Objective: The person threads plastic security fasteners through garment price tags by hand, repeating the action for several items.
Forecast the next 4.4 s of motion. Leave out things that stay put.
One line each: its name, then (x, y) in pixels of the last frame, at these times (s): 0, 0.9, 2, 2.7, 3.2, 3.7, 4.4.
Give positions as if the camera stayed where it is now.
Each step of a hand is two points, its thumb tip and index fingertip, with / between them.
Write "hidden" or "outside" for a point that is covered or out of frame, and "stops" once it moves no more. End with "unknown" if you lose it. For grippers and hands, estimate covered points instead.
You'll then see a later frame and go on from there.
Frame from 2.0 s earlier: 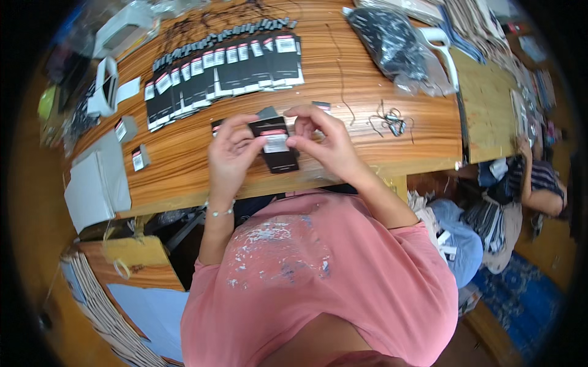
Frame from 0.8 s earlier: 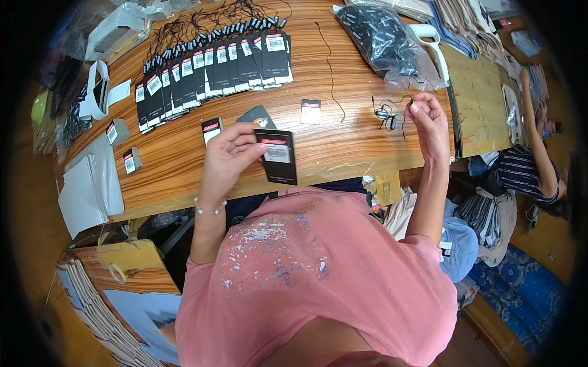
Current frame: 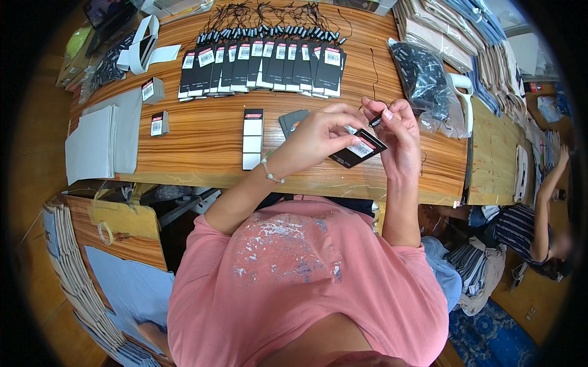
black hang tag with barcode label: (356, 150) (353, 166) (334, 108) (333, 118) (332, 119) (332, 119) (337, 94)
black string seal fastener: (376, 120) (370, 133) (352, 99) (347, 100) (344, 100) (346, 99) (339, 99)
left hand: (361, 139)/(364, 128) (354, 158)/(360, 150) (330, 104)/(328, 88) (331, 109)/(330, 100) stops
right hand: (387, 112)/(393, 110) (407, 106)/(411, 103) (353, 102)/(357, 103) (348, 104)/(354, 105) (347, 104)/(351, 105) (348, 102)/(353, 103) (345, 96)/(346, 98)

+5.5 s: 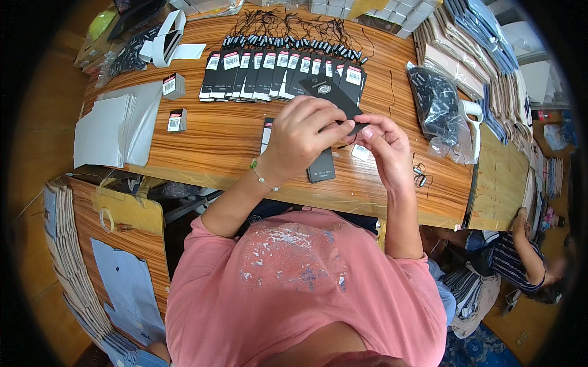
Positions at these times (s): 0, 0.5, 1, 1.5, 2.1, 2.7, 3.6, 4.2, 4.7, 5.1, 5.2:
black hang tag with barcode label: (331, 98) (338, 116) (342, 159) (341, 167) (336, 167) (339, 163) (323, 168) (330, 141) (343, 140) (337, 133) (336, 131)
black string seal fastener: (359, 128) (356, 136) (343, 157) (353, 159) (340, 156) (345, 146) (342, 145) (332, 148) (347, 150) (322, 131) (322, 129)
long white and black tag: (266, 136) (266, 136) (266, 136) (267, 149) (294, 146) (330, 142) (298, 118) (332, 142) (340, 144) (335, 137) (334, 135)
left hand: (337, 135)/(349, 125) (334, 142)/(344, 139) (334, 153)/(342, 142) (269, 134)/(267, 115) (300, 134)/(295, 120) (331, 147)/(330, 134) (323, 148)/(337, 139) (325, 126)/(326, 115) (348, 160)/(330, 142) (330, 140)/(332, 128) (328, 137)/(331, 124)
right hand: (364, 129)/(358, 119) (363, 133)/(360, 134) (422, 125)/(423, 111) (395, 173)/(400, 166) (350, 150)/(348, 143) (354, 141)/(358, 140) (352, 135)/(347, 132) (391, 123)/(388, 116) (398, 132)/(398, 125) (402, 135)/(402, 128) (404, 135)/(404, 128)

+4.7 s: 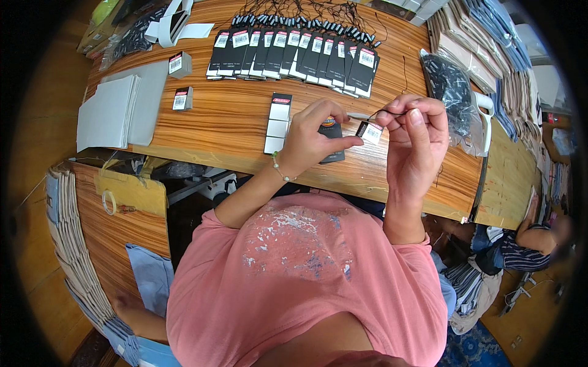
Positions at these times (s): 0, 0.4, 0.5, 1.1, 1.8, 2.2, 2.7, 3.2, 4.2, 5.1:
black hang tag with barcode label: (356, 119) (351, 112) (350, 110) (336, 137) (331, 152) (351, 161) (341, 136) (333, 143) (275, 128) (251, 53)
black string seal fastener: (362, 128) (336, 109) (335, 107) (343, 109) (350, 125) (358, 135) (344, 113) (376, 94) (287, 55) (252, 15)
long white and black tag: (359, 117) (353, 110) (352, 108) (353, 130) hidden hidden hidden hidden hidden hidden
left hand: (360, 141)/(342, 122) (343, 120)/(345, 108) (340, 117)/(344, 103) (340, 113)/(344, 93) (348, 124)/(354, 116) (360, 139)/(364, 128) (342, 116)/(346, 104) (335, 122)/(325, 86) (284, 97)/(298, 80) (252, 31)/(253, 25)
right hand: (415, 113)/(415, 106) (419, 116)/(419, 110) (421, 117)/(421, 110) (374, 125)/(383, 110) (360, 143)/(374, 122) (360, 151)/(370, 131) (380, 116)/(377, 106) (367, 102)/(355, 111) (332, 5)/(319, 13) outside

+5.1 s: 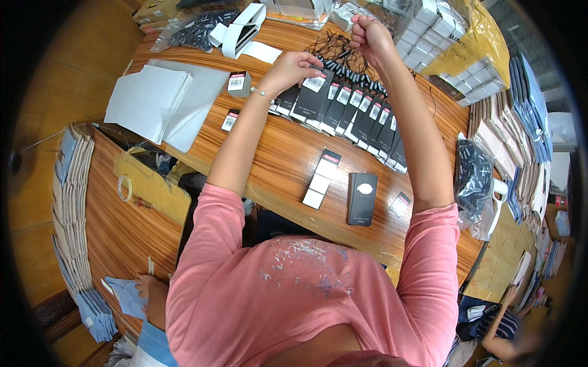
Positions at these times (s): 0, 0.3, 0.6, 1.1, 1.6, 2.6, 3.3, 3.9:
black hang tag with logo: (362, 199) (362, 199) (362, 199) (362, 199) (362, 199) (368, 200) (384, 219) (388, 220)
small barcode label tag: (400, 205) (400, 205) (400, 205) (400, 205) (400, 205) (400, 203) (392, 217) (384, 211)
left hand: (319, 75)/(321, 69) (320, 75)/(317, 66) (320, 79)/(316, 70) (312, 75)/(308, 61) (306, 129)/(305, 110) (360, 197)/(365, 169) (379, 203)/(380, 196) (379, 201)/(382, 191)
right hand: (360, 18)/(353, 21) (351, 19)/(345, 22) (347, 23)/(341, 28) (345, 31)/(340, 31) (401, 62)/(397, 54) (393, 209)/(407, 195) (390, 216)/(409, 204) (448, 247)/(451, 245)

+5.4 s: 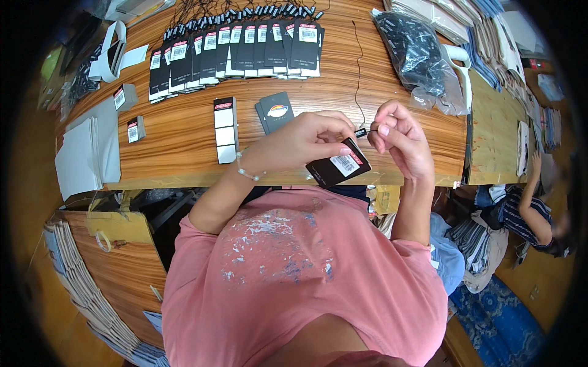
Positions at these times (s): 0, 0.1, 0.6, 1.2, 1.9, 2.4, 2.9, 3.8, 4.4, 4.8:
black hang tag with logo: (338, 163) (323, 165) (314, 158) (304, 106) (305, 103) (315, 92) (323, 95) (274, 76) (289, 100) (282, 130)
small barcode label tag: (345, 162) (330, 162) (321, 156) (303, 104) (303, 102) hidden hidden hidden hidden (283, 126)
black string seal fastener: (361, 133) (345, 131) (336, 126) (353, 129) (321, 96) (321, 99) (327, 102) (318, 104) (309, 114) (282, 117)
left hand: (345, 152)/(349, 150) (332, 151)/(336, 148) (323, 147)/(327, 142) (300, 101)/(300, 84) (304, 103)/(307, 89) (309, 109)/(305, 97) (317, 114)/(314, 103) (301, 122)/(313, 111) (290, 114)/(290, 112) (288, 112)/(287, 103)
right hand: (383, 126)/(381, 119) (397, 127)/(396, 121) (430, 136)/(424, 118) (353, 105)/(351, 95) (328, 97)/(332, 91) (326, 98)/(338, 93) (330, 100)/(341, 87) (322, 99)/(321, 100) (398, 84)/(399, 66) (397, 75)/(405, 62)

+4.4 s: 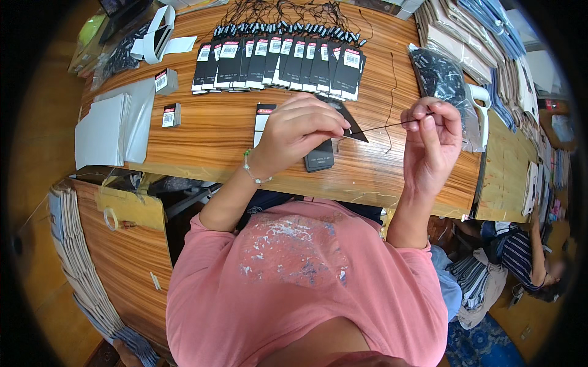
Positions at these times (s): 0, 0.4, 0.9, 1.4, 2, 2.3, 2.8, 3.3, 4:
black hang tag with logo: (342, 117) (332, 143) (350, 135) (352, 127) (352, 141) (350, 151) (346, 152) (347, 162) (312, 108)
small barcode label tag: hidden (336, 139) (355, 135) (355, 127) (350, 142) (351, 149) (349, 154) (347, 160) (314, 111)
black string seal fastener: (354, 133) (333, 132) (354, 135) (350, 126) (347, 122) (350, 129) (356, 134) (360, 145) (343, 61)
left hand: (335, 130)/(336, 128) (335, 128)/(335, 120) (354, 143)/(349, 131) (345, 132)/(347, 121) (337, 118)/(339, 105) (342, 119)/(346, 110) (348, 128)/(351, 121) (354, 140)/(356, 129) (310, 103)/(298, 79)
right hand: (431, 119)/(434, 104) (434, 113)/(440, 103) (440, 119)/(440, 106) (433, 119)/(441, 101) (362, 139)/(370, 117) (361, 140)/(369, 120) (364, 141)/(374, 120) (364, 152)/(367, 145) (343, 63)/(331, 66)

